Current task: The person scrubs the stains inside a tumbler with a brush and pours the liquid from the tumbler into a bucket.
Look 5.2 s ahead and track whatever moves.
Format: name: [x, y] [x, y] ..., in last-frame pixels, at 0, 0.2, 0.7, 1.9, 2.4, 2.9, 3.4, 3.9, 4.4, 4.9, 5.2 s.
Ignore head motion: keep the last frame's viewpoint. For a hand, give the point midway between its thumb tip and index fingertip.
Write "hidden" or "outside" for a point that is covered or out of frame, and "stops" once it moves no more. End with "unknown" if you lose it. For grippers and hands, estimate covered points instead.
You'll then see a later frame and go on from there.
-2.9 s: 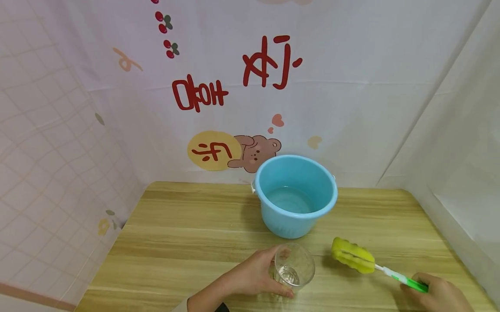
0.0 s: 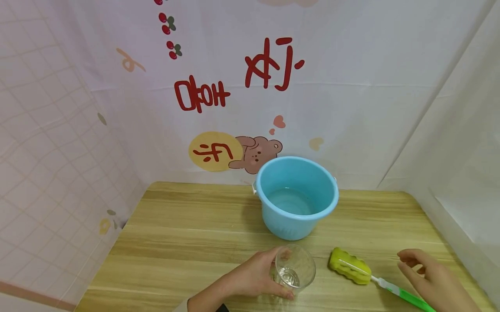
clear glass tumbler: [293, 270] [293, 270] [293, 270] [293, 269] [293, 269] [292, 269] [289, 264] [285, 263] [269, 256] [254, 248] [245, 240]
left hand: [295, 276] [295, 276] [294, 276] [294, 276] [295, 276] [295, 276] [293, 270] [288, 268] [274, 263] [257, 254] [249, 245]
right hand: [400, 261] [393, 253] [372, 231] [338, 198] [334, 197] stops

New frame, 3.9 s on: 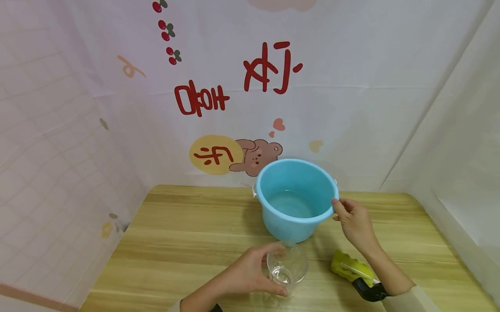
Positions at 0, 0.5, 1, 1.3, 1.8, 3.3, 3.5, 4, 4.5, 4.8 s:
clear glass tumbler: [286, 266] [270, 259] [254, 251] [246, 244] [239, 235] [236, 199] [237, 196] [241, 190] [245, 187] [248, 185]
left hand: [289, 271] [274, 266] [258, 257] [249, 248] [242, 235] [239, 201] [241, 199] [245, 190] [249, 187] [253, 185]

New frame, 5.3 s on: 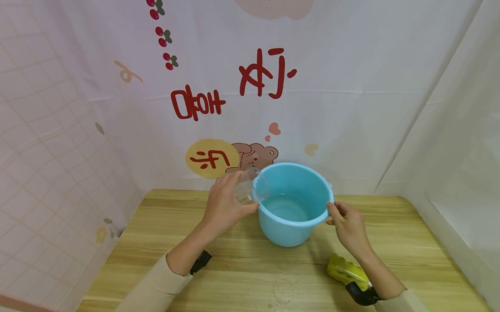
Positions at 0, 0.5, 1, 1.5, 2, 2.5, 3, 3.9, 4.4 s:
clear glass tumbler: [249, 187] [251, 187] [253, 185] [256, 186] [257, 187] [259, 187] stops

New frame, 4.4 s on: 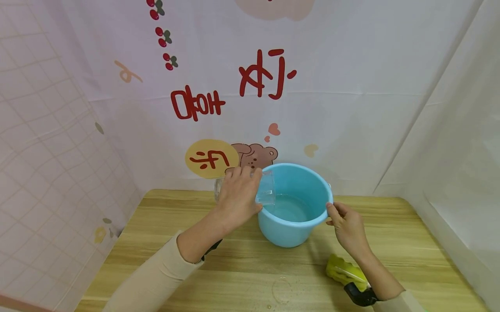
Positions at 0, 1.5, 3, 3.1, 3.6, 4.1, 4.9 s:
clear glass tumbler: [262, 188] [264, 190] [264, 189] [264, 190] [259, 188] [254, 186] [243, 190]
left hand: [261, 192] [263, 192] [264, 193] [263, 193] [260, 191] [256, 189] [248, 195]

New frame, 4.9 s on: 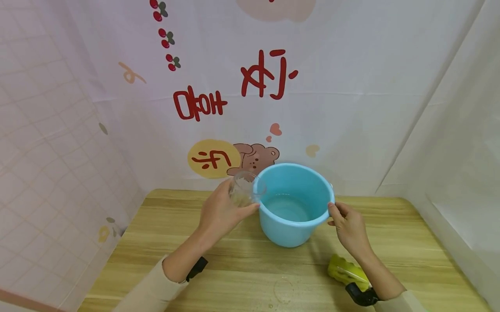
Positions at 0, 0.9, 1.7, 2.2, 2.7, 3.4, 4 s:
clear glass tumbler: [245, 190] [235, 201] [243, 220] [254, 231] [264, 244] [283, 261] [287, 271]
left hand: [250, 194] [239, 203] [249, 222] [260, 236] [269, 247] [287, 268] [292, 277]

